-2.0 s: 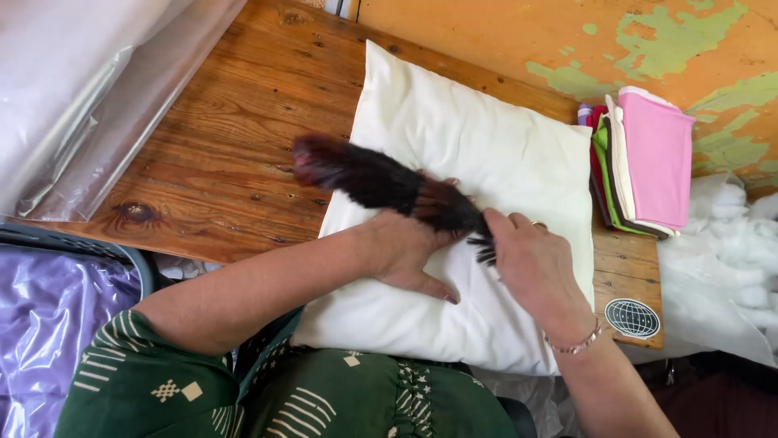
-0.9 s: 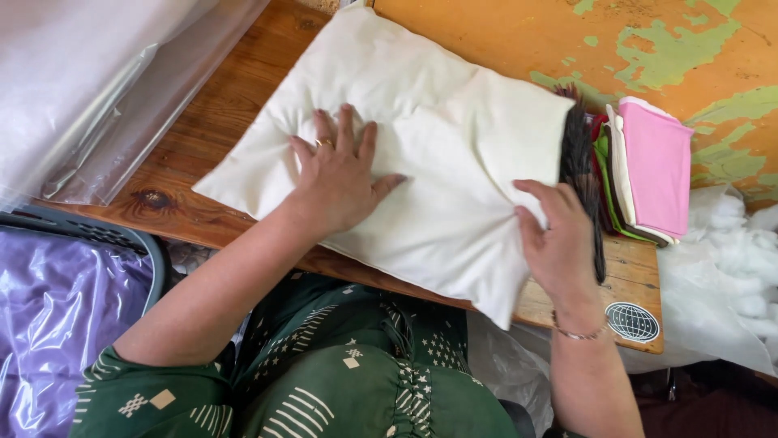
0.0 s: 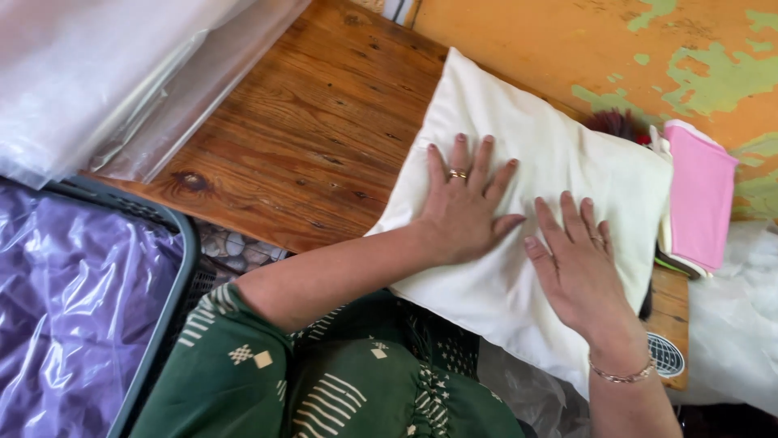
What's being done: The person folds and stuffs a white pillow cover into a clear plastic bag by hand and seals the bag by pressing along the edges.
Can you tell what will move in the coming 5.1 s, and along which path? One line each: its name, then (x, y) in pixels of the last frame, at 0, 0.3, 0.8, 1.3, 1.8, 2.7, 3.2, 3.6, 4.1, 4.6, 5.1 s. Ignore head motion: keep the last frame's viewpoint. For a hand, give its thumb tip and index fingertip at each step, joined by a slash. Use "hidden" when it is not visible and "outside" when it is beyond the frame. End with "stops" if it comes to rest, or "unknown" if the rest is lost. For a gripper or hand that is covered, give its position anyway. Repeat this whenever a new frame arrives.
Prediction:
clear plastic zip bag: (207, 97) (207, 97) (207, 97) (205, 61) (207, 39) (397, 134) (404, 132) (323, 70) (361, 116) (339, 121) (341, 125)
left hand: (523, 217)/(514, 163) (485, 206)/(489, 165) (223, 57)/(210, 43) (169, 74)/(180, 79) (202, 73)/(174, 49) (332, 122)/(307, 110) (337, 91)/(343, 98) (431, 51)/(444, 74) (468, 177)/(471, 175) (466, 196)/(448, 201) (466, 184)/(450, 186)
right hand: (526, 243)/(537, 204) (514, 189)/(531, 154) (490, 175)/(498, 134) (309, 98)/(308, 75) (264, 63)/(258, 74) (536, 143)/(506, 147) (493, 155)/(485, 155) (428, 138)/(416, 121) (488, 144)/(487, 162) (471, 158)/(474, 175) (467, 157)/(478, 178)

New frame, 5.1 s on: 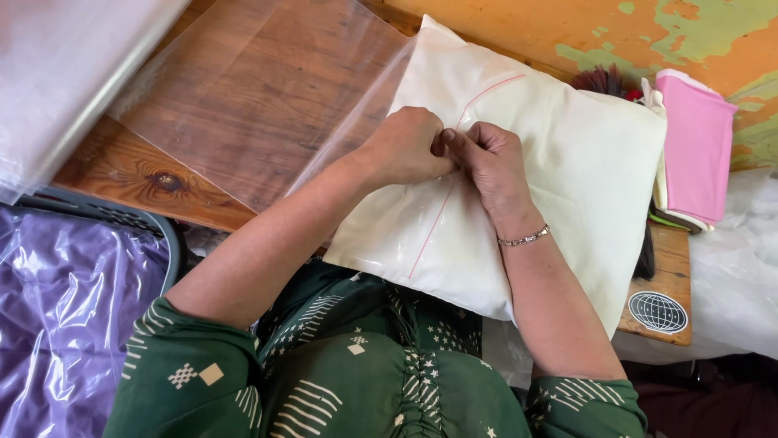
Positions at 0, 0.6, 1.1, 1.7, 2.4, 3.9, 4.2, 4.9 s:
white pillow: (504, 183) (504, 183) (504, 183) (504, 183) (504, 183) (654, 173) (551, 222) (574, 218)
clear plastic zip bag: (304, 109) (303, 104) (304, 105) (307, 90) (304, 102) (313, 108) (314, 115) (332, 96)
left hand: (444, 159)/(428, 163) (432, 139)/(433, 152) (439, 152)/(431, 164) (268, 8)/(286, 16) (399, 117)/(409, 81) (452, 184)/(457, 101) (432, 163)/(430, 147) (451, 159)/(478, 132)
right hand: (443, 131)/(457, 153) (450, 135)/(457, 157) (447, 133)/(452, 154) (475, 138)/(475, 146) (499, 116)/(502, 98) (684, 231)/(773, 136) (590, 215)/(541, 179) (541, 196)/(531, 138)

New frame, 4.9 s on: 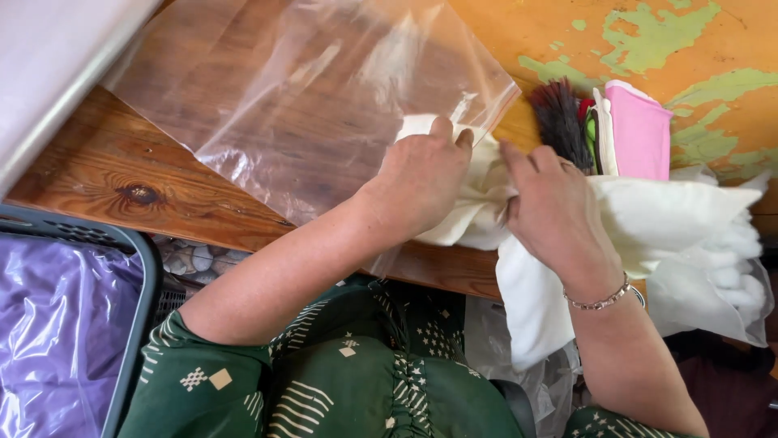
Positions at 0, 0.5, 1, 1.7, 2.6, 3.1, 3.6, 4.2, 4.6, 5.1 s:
white pillow: (547, 219) (516, 209) (498, 209) (467, 203) (413, 163) (498, 193) (408, 166) (419, 144) (403, 165) (448, 149)
clear plastic zip bag: (316, 109) (324, 124) (296, 127) (288, 128) (341, 122) (349, 133) (323, 131) (309, 122) (316, 131) (358, 129)
left hand: (435, 168)/(458, 142) (477, 184)/(482, 179) (470, 171)/(478, 153) (474, 154)/(477, 106) (551, 219)/(568, 181) (515, 157)/(518, 84) (532, 188)/(534, 115) (550, 179)/(537, 105) (521, 196)/(520, 129) (573, 177)/(568, 103)
right hand: (517, 200)/(505, 146) (486, 180)/(516, 165) (494, 203)/(555, 126) (538, 270)/(559, 241) (508, 242)/(529, 202) (590, 261)/(609, 218) (502, 237)/(494, 212) (545, 202)/(555, 157) (500, 233)/(502, 190) (583, 193)/(577, 141)

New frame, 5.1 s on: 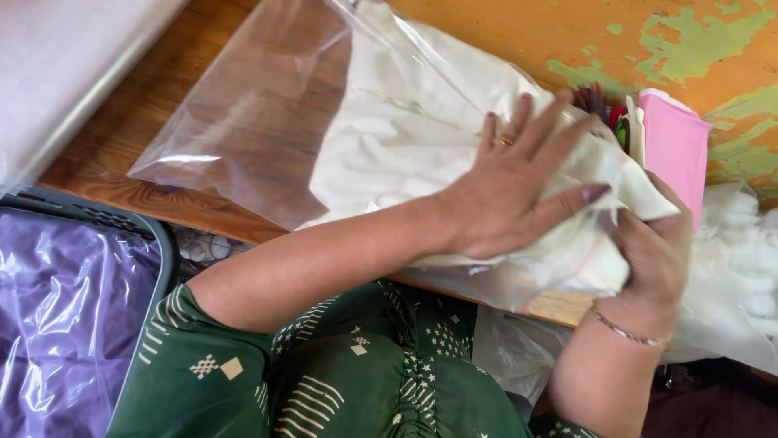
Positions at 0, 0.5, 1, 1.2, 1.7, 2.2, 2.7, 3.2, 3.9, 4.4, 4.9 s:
white pillow: (468, 152) (432, 172) (399, 138) (445, 147) (383, 125) (485, 189) (406, 138) (443, 145) (459, 152) (481, 167) (490, 173)
clear plastic zip bag: (377, 128) (381, 141) (375, 131) (385, 136) (371, 136) (462, 196) (431, 171) (451, 173) (462, 174) (459, 170) (467, 174)
left hand: (599, 189)/(599, 110) (522, 186)/(529, 114) (520, 154)/(518, 81) (498, 163)/(497, 82) (521, 196)/(528, 115) (534, 231)/(539, 142) (530, 210)/(545, 125) (459, 140)/(446, 87) (468, 157)/(464, 108) (446, 203)/(442, 155) (444, 177)/(427, 157)
right hand: (609, 206)/(606, 150) (497, 273)/(501, 258) (480, 213)/(496, 177) (532, 233)/(541, 190) (443, 249)/(463, 195) (545, 274)/(583, 218) (432, 257)/(438, 200) (537, 225)/(538, 187) (524, 231)/(530, 201) (514, 274)/(558, 210) (485, 286)/(494, 244)

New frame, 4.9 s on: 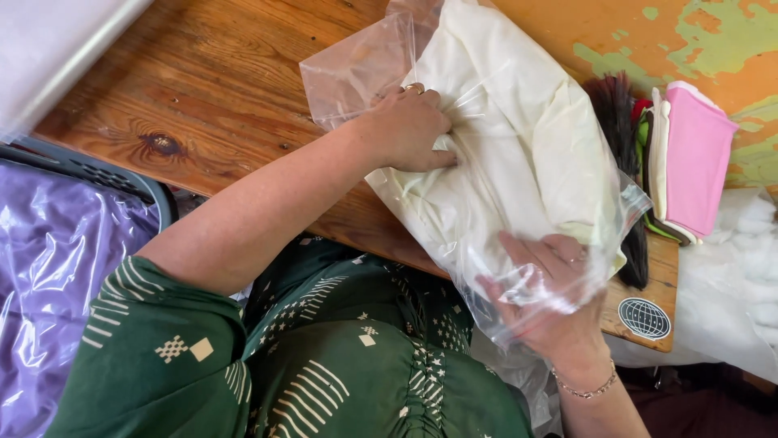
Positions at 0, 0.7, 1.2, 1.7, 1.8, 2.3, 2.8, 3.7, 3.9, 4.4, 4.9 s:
white pillow: (504, 158) (515, 156) (511, 154) (521, 150) (517, 146) (528, 146) (529, 147) (502, 147) (497, 151) (488, 139) (472, 139)
clear plastic zip bag: (480, 158) (474, 155) (469, 153) (479, 149) (481, 145) (479, 150) (480, 152) (471, 152) (473, 150) (469, 138) (466, 139)
left hand: (455, 159)/(438, 138) (490, 156)/(478, 129) (491, 153)/(475, 127) (523, 128)/(500, 93) (526, 145)/(502, 109) (534, 161)/(505, 127) (528, 163)/(504, 122) (500, 184)/(505, 115) (521, 187)/(523, 112) (568, 215)/(564, 123) (553, 158)/(544, 72)
right hand: (490, 275)/(503, 232) (456, 224)/(475, 179) (421, 219)/(429, 208) (431, 240)/(429, 198) (419, 234)/(415, 196) (422, 223)/(412, 201) (461, 163)/(454, 164) (497, 240)/(518, 188) (559, 261)/(630, 214) (516, 218)/(519, 188) (557, 232)/(554, 221)

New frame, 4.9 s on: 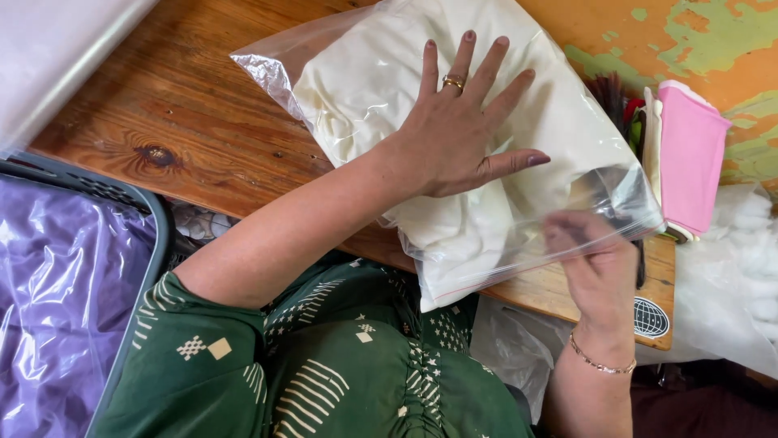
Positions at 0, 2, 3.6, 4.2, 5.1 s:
white pillow: (462, 140) (491, 146) (482, 138) (472, 153) (426, 181)
clear plastic zip bag: (456, 140) (499, 163) (496, 161) (484, 171) (450, 205)
left hand: (541, 157)/(530, 71) (534, 201)/(536, 125) (524, 197)/(527, 114) (525, 203)/(528, 130) (541, 209)/(551, 123)
right hand: (549, 230)/(546, 219) (617, 236)/(563, 214) (489, 250)/(502, 186) (620, 158)/(627, 126) (564, 199)/(555, 189)

